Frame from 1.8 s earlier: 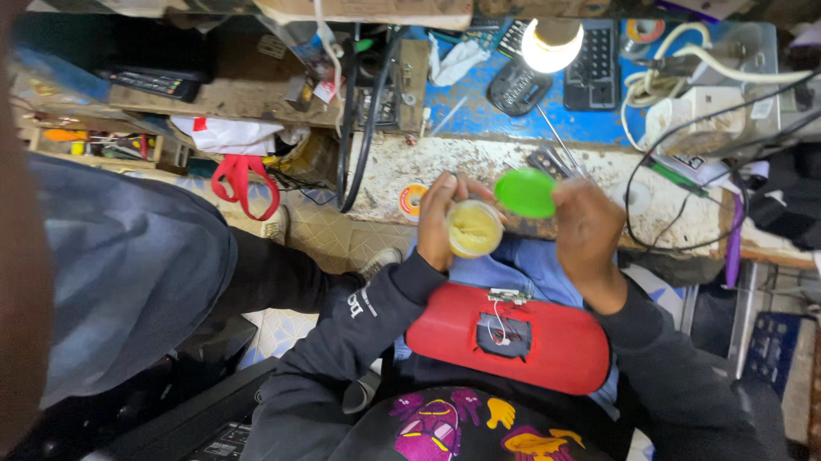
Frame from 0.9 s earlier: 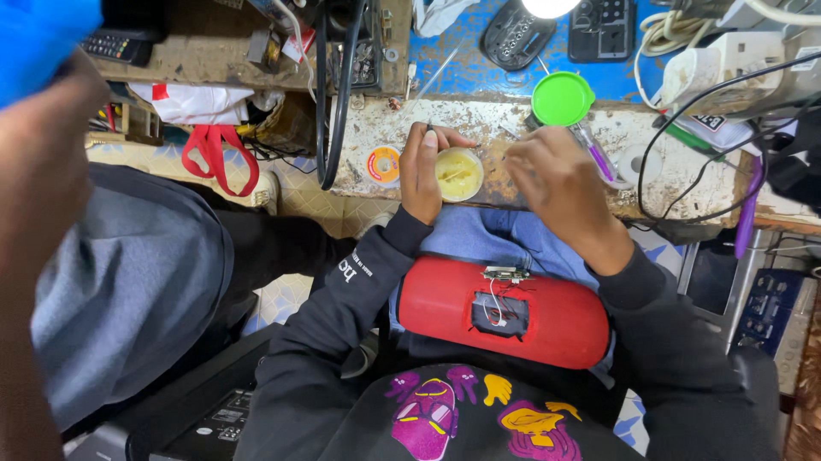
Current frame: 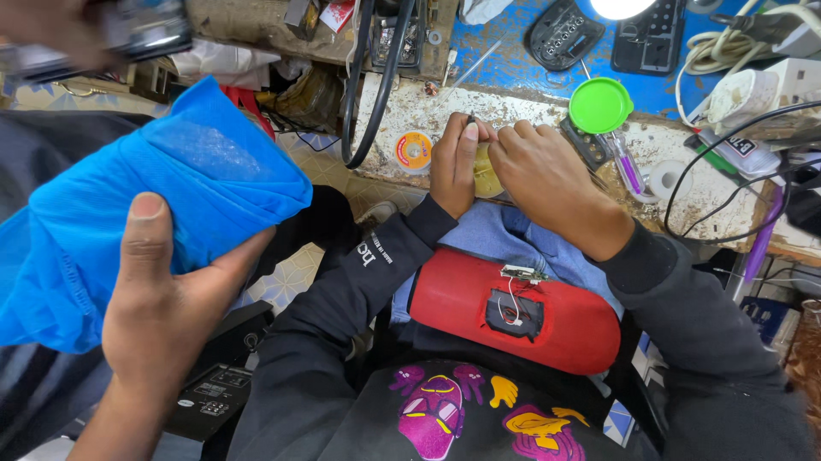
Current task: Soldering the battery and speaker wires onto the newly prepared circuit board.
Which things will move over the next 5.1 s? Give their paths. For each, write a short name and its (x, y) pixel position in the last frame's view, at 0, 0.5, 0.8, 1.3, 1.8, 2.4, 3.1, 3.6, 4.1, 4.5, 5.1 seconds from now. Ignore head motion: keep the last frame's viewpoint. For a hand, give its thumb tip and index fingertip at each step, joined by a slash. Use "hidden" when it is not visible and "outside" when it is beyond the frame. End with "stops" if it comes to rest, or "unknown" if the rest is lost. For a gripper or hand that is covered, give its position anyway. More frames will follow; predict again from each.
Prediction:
thin wooden applicator stick: (491, 166) (491, 167) (492, 166) (494, 165) (495, 165) (517, 189) stops
small black connector with metal tip: (471, 119) (468, 120) (478, 138) (452, 169) (454, 174) (481, 198) stops
left hand: (467, 126)/(485, 138) (466, 128)/(488, 137) (476, 146)/(490, 144) (455, 173)/(460, 203) (458, 178)/(465, 205) (489, 211)/(481, 226) (482, 210)/(474, 230) (483, 209)/(478, 228) stops
right hand: (504, 174)/(503, 157) (513, 170)/(515, 157) (508, 170)/(515, 166) (505, 167)/(515, 168) (511, 165)/(512, 166) (540, 192)/(542, 183) stops

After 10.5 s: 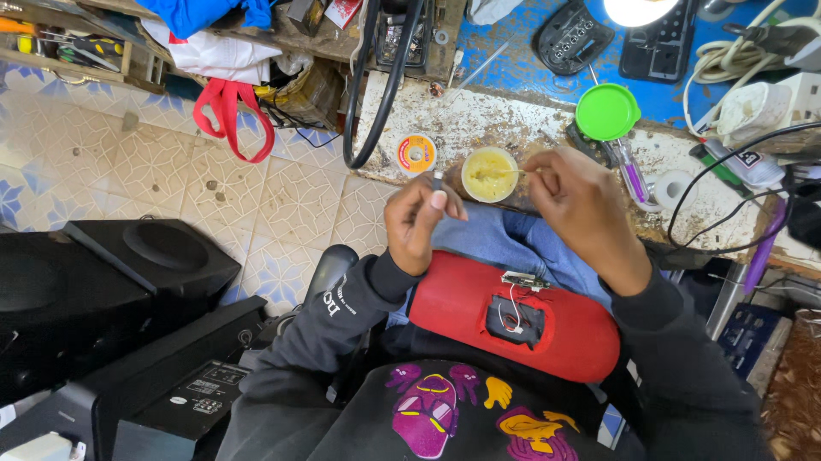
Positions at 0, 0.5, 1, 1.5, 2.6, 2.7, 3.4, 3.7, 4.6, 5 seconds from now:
small tub of yellow flux: (489, 174) (483, 177) (505, 77) (517, 75) stops
thin wooden applicator stick: (507, 173) (513, 139) (519, 106) (525, 75) stops
small black connector with metal tip: (436, 181) (411, 158) (426, 162) (418, 155) (433, 163) (439, 162) (440, 168) (438, 174) (424, 183) (441, 187)
left hand: (440, 195)/(442, 221) (411, 167)/(422, 190) (428, 168)/(425, 193) (425, 163)/(420, 181) (439, 167)/(449, 196) (436, 167)/(446, 195) (443, 174)/(448, 205) (439, 180)/(438, 213) (423, 191)/(425, 218) (437, 190)/(443, 220)
right hand: (533, 175)/(528, 169) (467, 216)/(472, 146) (494, 109)/(500, 46) (441, 124)/(455, 120) (475, 172)/(469, 159) (472, 172)/(472, 158) (479, 176)/(473, 162) (494, 167)/(486, 150) (572, 161)/(556, 143) unknown

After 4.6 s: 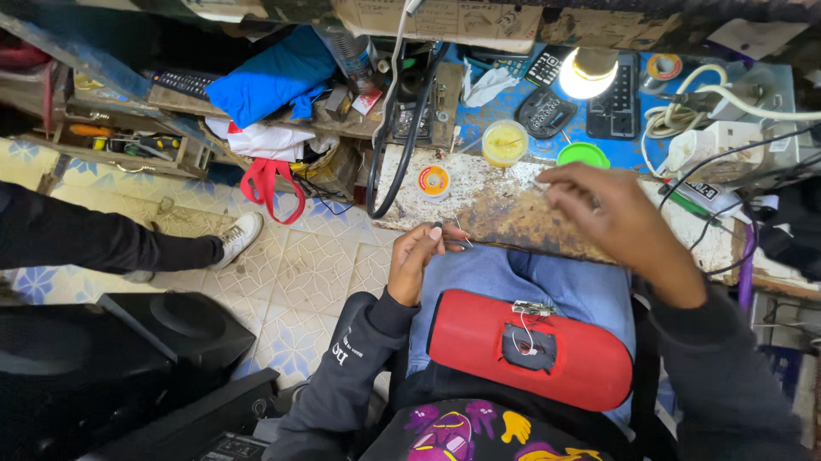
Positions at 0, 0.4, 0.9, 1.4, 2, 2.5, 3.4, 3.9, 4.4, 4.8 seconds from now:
small black connector with metal tip: (437, 225) (451, 231) (480, 243) (500, 235) (509, 220) (509, 219) (506, 220) (505, 220) (505, 219) (500, 215)
soldering iron: hidden hidden hidden (662, 278) (618, 239) (609, 220) (595, 226) (593, 225) (597, 225) (604, 220)
left hand: (437, 231)/(440, 255) (448, 232)/(455, 259) (480, 250)/(482, 270) (498, 241)/(499, 261) (510, 226)/(496, 249) (510, 226)/(507, 249) (508, 226)/(506, 249) (507, 226)/(506, 249) (507, 225)/(506, 248) (499, 224)/(495, 245)

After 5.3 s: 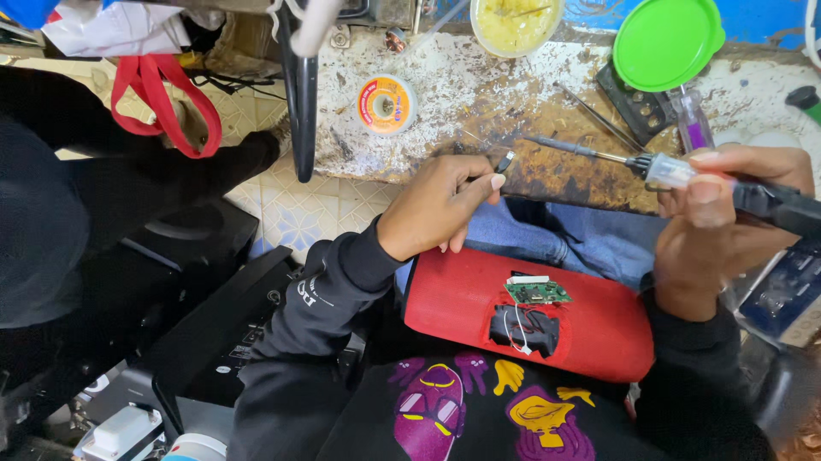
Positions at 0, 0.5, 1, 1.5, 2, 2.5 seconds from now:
soldering iron: (680, 175) (661, 175) (653, 178) (650, 178) (652, 198) (641, 203)
right hand: (708, 174)/(711, 164) (685, 165)/(688, 160) (672, 171)/(678, 163) (665, 174)/(669, 165) (660, 206)/(662, 190) (647, 211)/(646, 196)

